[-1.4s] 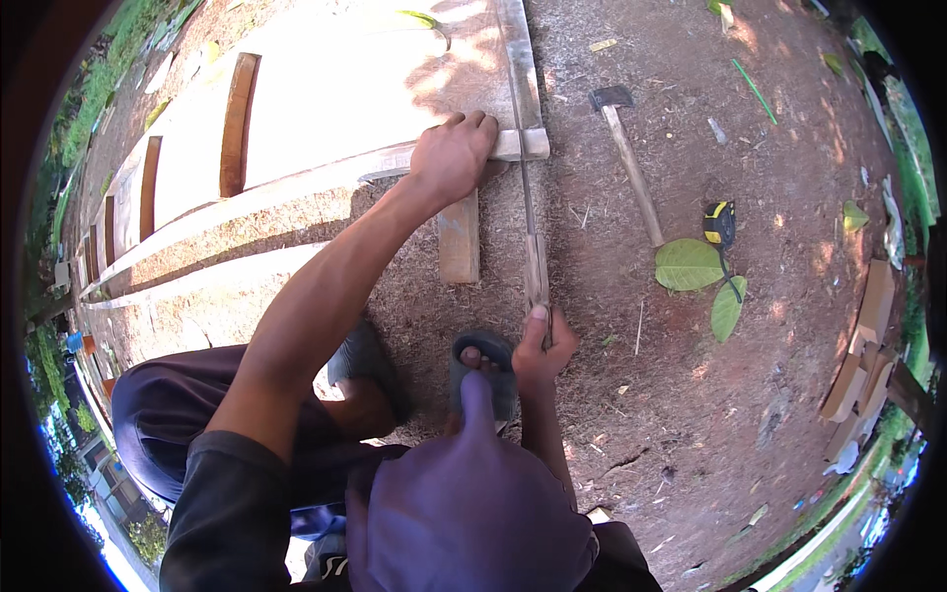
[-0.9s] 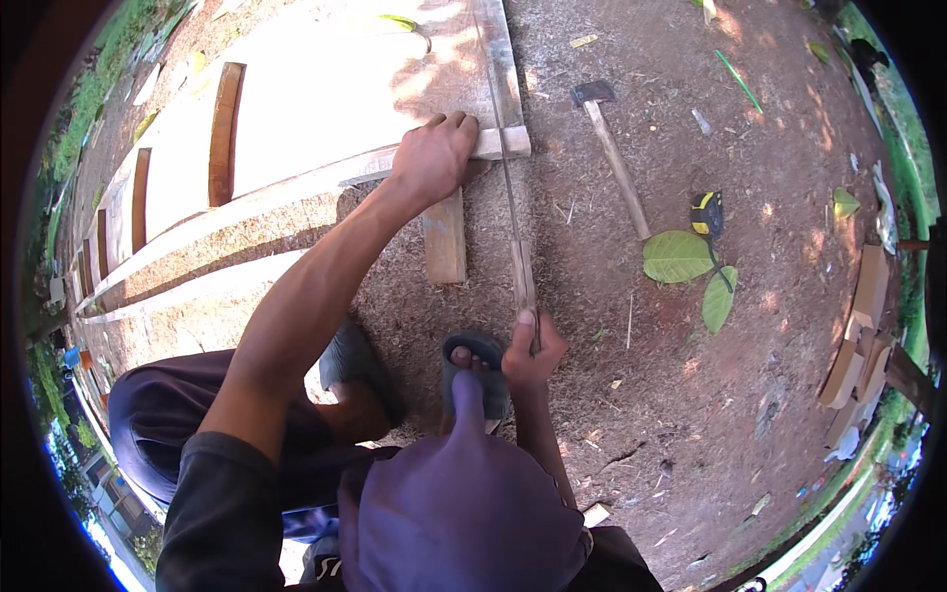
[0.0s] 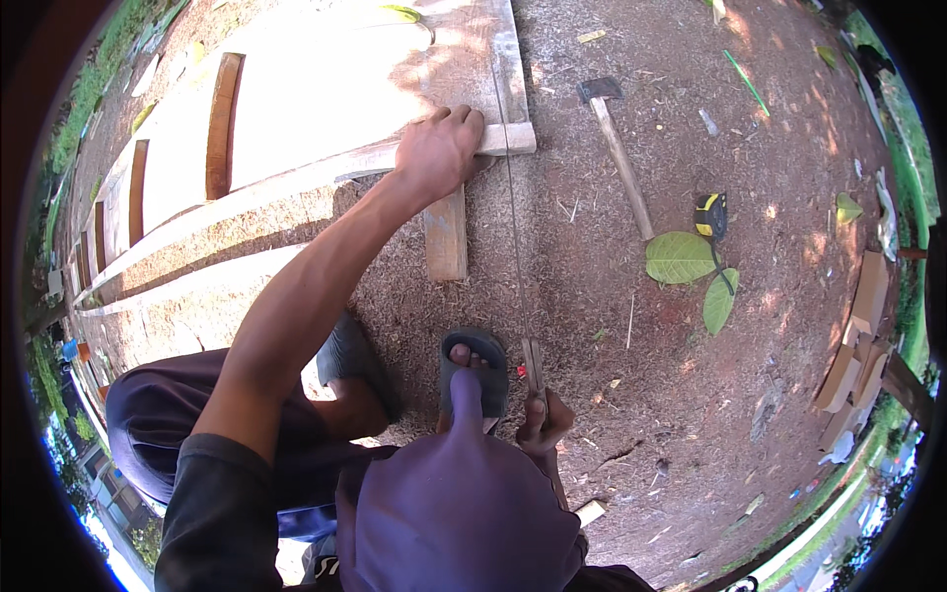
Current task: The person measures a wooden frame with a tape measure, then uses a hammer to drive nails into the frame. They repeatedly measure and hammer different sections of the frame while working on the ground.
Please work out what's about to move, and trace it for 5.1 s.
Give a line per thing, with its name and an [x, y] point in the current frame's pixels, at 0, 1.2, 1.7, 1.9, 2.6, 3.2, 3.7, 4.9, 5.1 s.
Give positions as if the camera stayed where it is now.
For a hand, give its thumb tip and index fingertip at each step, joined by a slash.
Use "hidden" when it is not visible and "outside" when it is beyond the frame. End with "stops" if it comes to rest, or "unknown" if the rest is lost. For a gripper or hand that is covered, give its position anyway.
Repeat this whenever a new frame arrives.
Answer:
hand saw with wooden handle: [519, 274] [528, 213] [529, 283] [526, 265] [532, 281] [610, 364] [684, 290] [704, 226] [704, 226]
hatchet with wooden handle: [616, 148] [616, 148] [616, 148] [616, 148] [616, 148] [616, 148] [616, 148] [615, 136] [588, 197]
left hand: [486, 157]/[469, 130] [482, 158]/[467, 128] [483, 157]/[466, 133] [487, 158]/[470, 131] [484, 155]/[464, 128] [483, 158]/[461, 125] [482, 157]/[463, 114] [428, 172]/[404, 128] [419, 169]/[389, 140]
right hand: [535, 391]/[530, 393] [527, 302]/[518, 324] [539, 416]/[535, 430] [530, 385]/[528, 397] [527, 394]/[528, 404] [572, 485]/[573, 493] [577, 363]/[600, 360] [612, 178]/[608, 189] [585, 223]/[556, 232]

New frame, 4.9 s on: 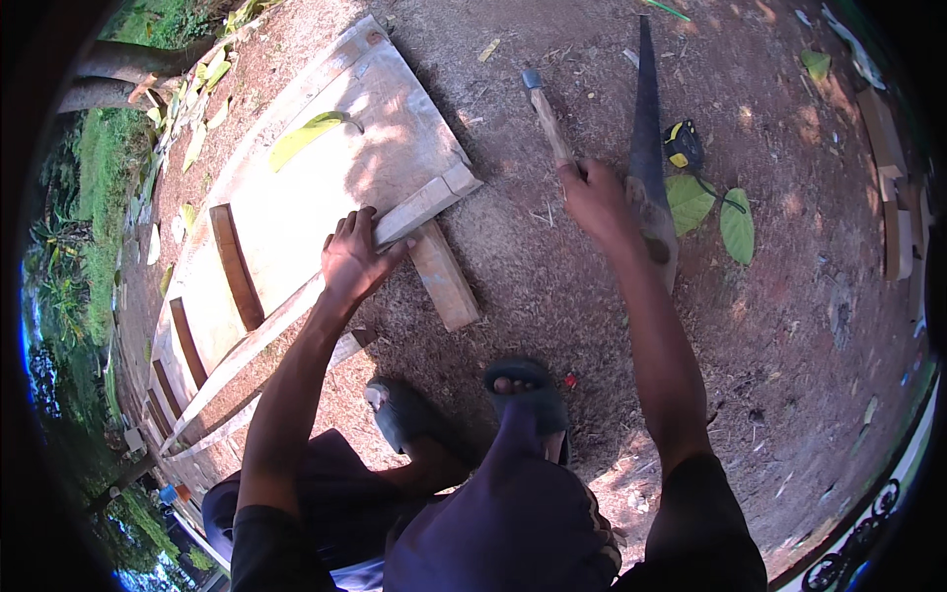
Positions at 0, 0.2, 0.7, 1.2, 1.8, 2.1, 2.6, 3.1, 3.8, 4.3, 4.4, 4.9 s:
hatchet with wooden handle: [552, 130] [549, 200] [775, 258] [710, 207] [611, 252] [587, 249] [538, 213] [536, 227] [526, 230] [533, 206] [527, 212] [523, 207]
square wood offcut: hidden hidden [463, 177] [463, 177] [558, 101] [621, 141] stops
small wood chip: hidden hidden hidden hidden hidden [464, 178] [464, 178] [464, 178] [467, 160] [532, 140] stops
left hand: [412, 242]/[377, 214] [405, 243]/[370, 229] [406, 238]/[372, 227] [411, 243]/[372, 220] [497, 108]/[489, 103] [439, 189]/[405, 167] [400, 247]/[368, 229] stops
right hand: [569, 170]/[573, 180] [557, 224]/[538, 244] [746, 233]/[726, 234] [693, 226]/[675, 238] [599, 284]/[583, 303] [584, 273]/[571, 296] [551, 239]/[545, 264] [538, 247]/[530, 274] [531, 248]/[520, 280] [527, 249]/[531, 272] [519, 251]/[523, 277] [527, 230]/[524, 259]

